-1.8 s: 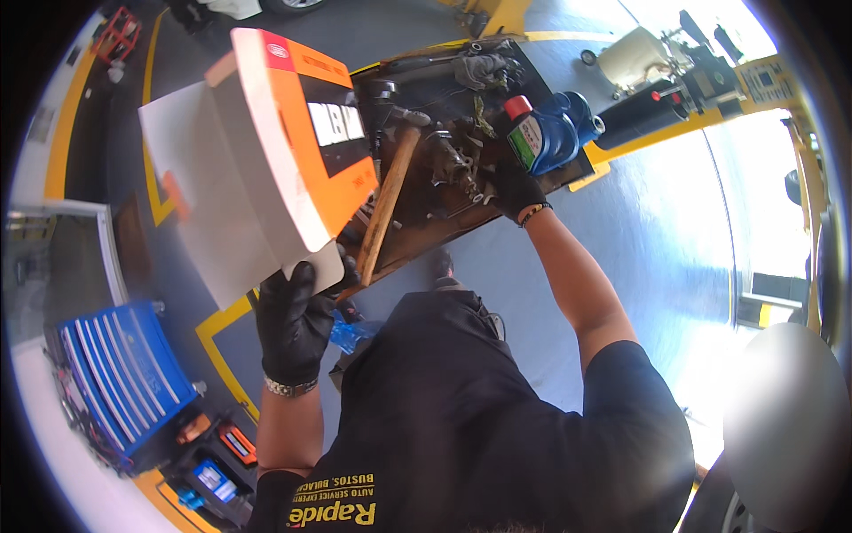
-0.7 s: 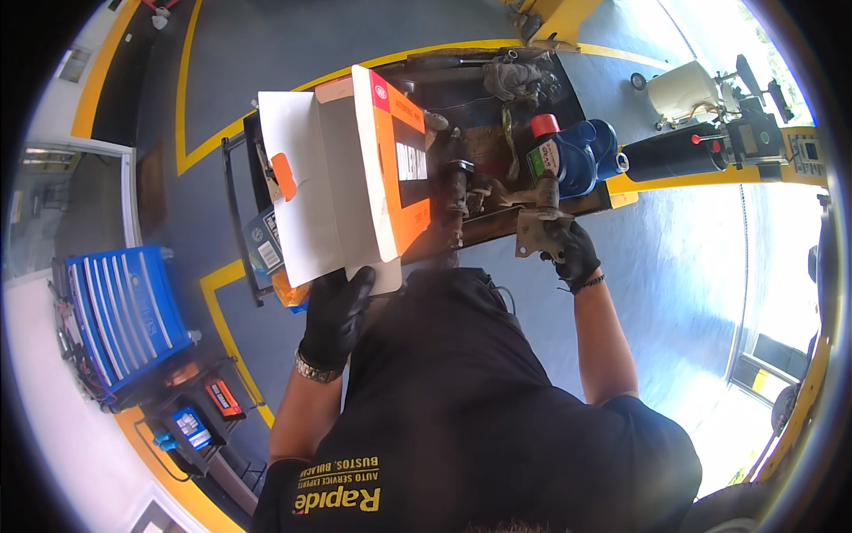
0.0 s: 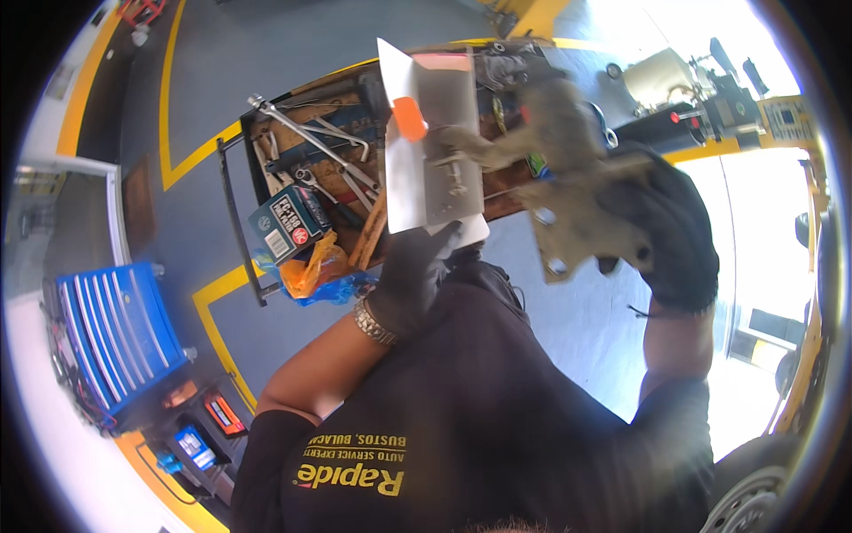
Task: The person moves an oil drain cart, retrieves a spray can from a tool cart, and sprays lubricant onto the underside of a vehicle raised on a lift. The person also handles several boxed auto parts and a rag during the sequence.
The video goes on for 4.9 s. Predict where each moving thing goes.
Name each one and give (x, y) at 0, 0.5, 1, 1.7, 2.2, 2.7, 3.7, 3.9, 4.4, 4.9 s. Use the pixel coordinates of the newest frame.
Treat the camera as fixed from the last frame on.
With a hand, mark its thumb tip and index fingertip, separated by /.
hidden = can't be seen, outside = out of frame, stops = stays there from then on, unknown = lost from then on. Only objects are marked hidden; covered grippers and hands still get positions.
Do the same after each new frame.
orange Idler Arm box: (434, 149) (441, 143) (433, 150) (376, 140) (351, 158) stops
metal idler arm with bracket: (566, 167) (473, 127) (478, 133) (633, 121) (595, 127) (597, 126) (553, 151) (557, 163) (539, 199) (547, 207)
left hand: (460, 238)/(463, 224) (460, 242)/(467, 216) (451, 242)/(455, 217) (294, 206)/(275, 196) (464, 117)/(466, 94) (454, 104)/(477, 93) (497, 110)/(516, 123) (493, 125)/(512, 138) (457, 236)/(446, 239) (452, 213)/(469, 224)
right hand: (609, 208)/(601, 170) (499, 111)/(479, 106) (496, 122)/(473, 107) (664, 159)/(669, 126) (656, 157)/(629, 113) (632, 155)/(623, 121) (549, 176)/(543, 164) (554, 186)/(548, 176) (546, 213)/(548, 208) (545, 212)/(544, 210)

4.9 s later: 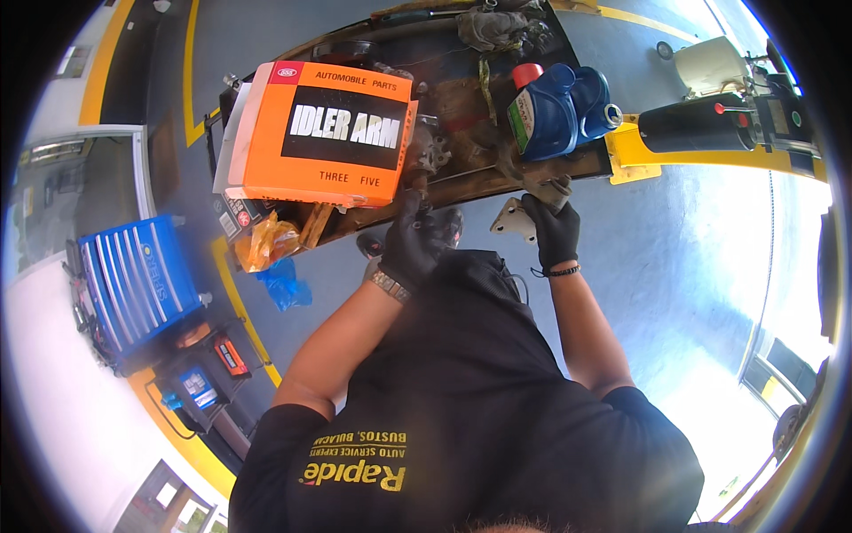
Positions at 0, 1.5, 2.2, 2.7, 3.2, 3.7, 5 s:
orange Idler Arm box: (326, 133) (326, 133) (326, 133) (326, 133) (360, 123) (323, 147) (323, 147)
metal idler arm with bracket: (530, 193) (481, 143) (485, 129) (485, 129) (485, 129) (485, 129) hidden
greasy metal center post with threaded shaft: (426, 153) (439, 170) (418, 108) (426, 96) (499, 97) (324, 204) (147, 374)
left hand: (412, 192)/(429, 206) (428, 187)/(436, 211) (387, 206)/(400, 206) (354, 235)/(353, 218) (341, 162)/(336, 139) (256, 129)/(274, 128) (137, 366)/(130, 359)
right hand: (527, 199)/(530, 196) (486, 165)/(508, 142) (404, 138)/(422, 117) (409, 120)/(412, 103) (500, 131)/(504, 59) (352, 227)/(291, 160) (157, 379)/(147, 364)

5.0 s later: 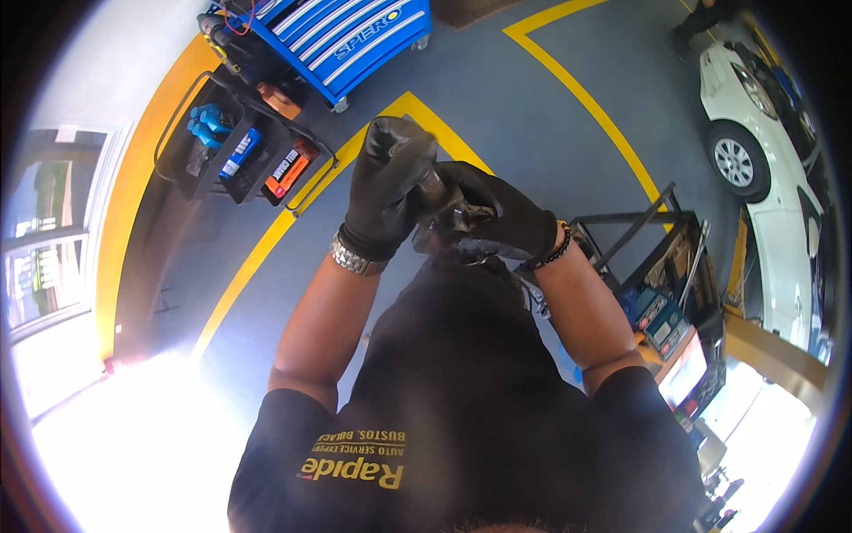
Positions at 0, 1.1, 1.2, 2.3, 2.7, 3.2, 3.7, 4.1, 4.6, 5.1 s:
greasy metal center post with threaded shaft: (442, 211) outside outside outside outside outside outside outside outside outside
left hand: (434, 164)/(435, 128) outside outside outside outside (371, 7)/(374, 7) outside outside outside outside
right hand: (451, 252)/(423, 173) outside outside outside outside outside outside outside outside outside

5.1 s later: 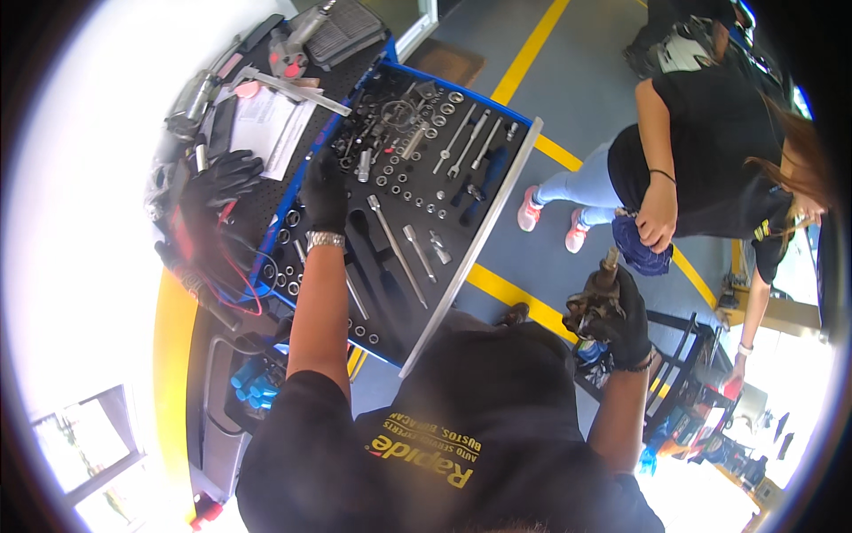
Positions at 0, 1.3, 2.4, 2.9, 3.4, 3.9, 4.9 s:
greasy metal center post with threaded shaft: (596, 296) (664, 467) (658, 481) (580, 512) (507, 479) (530, 494) (441, 498)
left hand: (341, 163)/(336, 159) (604, 404)/(611, 392) (632, 464)/(637, 451) (451, 523)/(459, 514) (395, 423)/(390, 411) (366, 346)/(361, 337) (334, 365)/(339, 359)
right hand: (591, 311)/(600, 265) (653, 476)/(675, 455) (670, 479)/(668, 468) (601, 503)/(579, 505) (530, 475)/(512, 463) (536, 484)/(526, 484) (457, 495)/(446, 500)

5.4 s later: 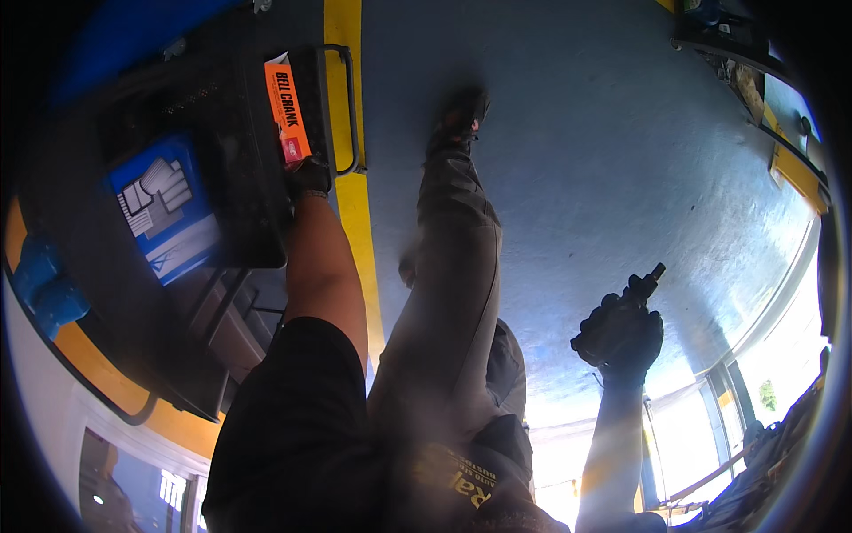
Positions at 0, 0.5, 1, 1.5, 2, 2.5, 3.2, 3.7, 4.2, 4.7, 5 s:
greasy metal center post with threaded shaft: (616, 320) (649, 392) hidden hidden hidden hidden hidden hidden hidden hidden hidden
orange Bell Crank box: (288, 113) (506, 116) hidden hidden hidden hidden hidden hidden hidden hidden hidden
left hand: (277, 153)/(290, 137) (376, 165)/(412, 153) unknown
right hand: (649, 300)/(624, 307) (683, 379)/(670, 364) unknown

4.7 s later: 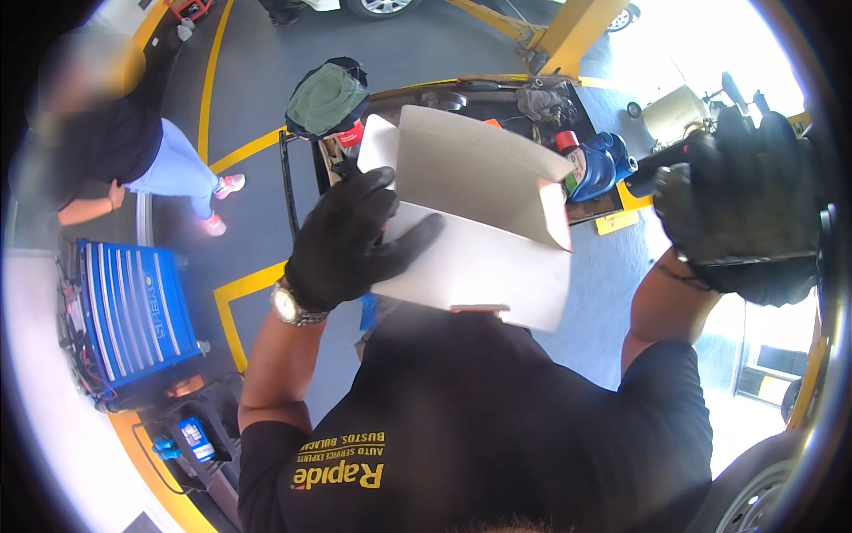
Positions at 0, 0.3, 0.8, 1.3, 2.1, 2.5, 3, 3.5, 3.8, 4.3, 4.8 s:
greasy metal center post with threaded shaft: (712, 207) (461, 185) (444, 187) hidden hidden hidden (324, 169) (360, 217) (394, 230) hidden hidden
orange Bell Crank box: (469, 213) (460, 249) (472, 223) (495, 191) (518, 162) (465, 110) (295, 170) (341, 223) (391, 214) (367, 216) (360, 224)
left hand: (401, 224)/(425, 215) (412, 237)/(432, 234) (411, 228)/(407, 203) (439, 253)/(420, 226) (383, 194)/(418, 174) (335, 195)/(380, 150) (286, 180)/(325, 136) (318, 213)/(364, 173) (339, 221)/(389, 187) (363, 239)/(411, 210) (391, 228)/(418, 225)
right hand: (691, 189)/(675, 112) (481, 217)/(461, 137) (465, 219)/(435, 153) (510, 180)/(496, 172) (502, 189)/(466, 166) (398, 144)/(359, 122) outside (360, 52)/(267, 36) (305, 57)/outside (402, 176)/(374, 91) (459, 188)/(417, 181)

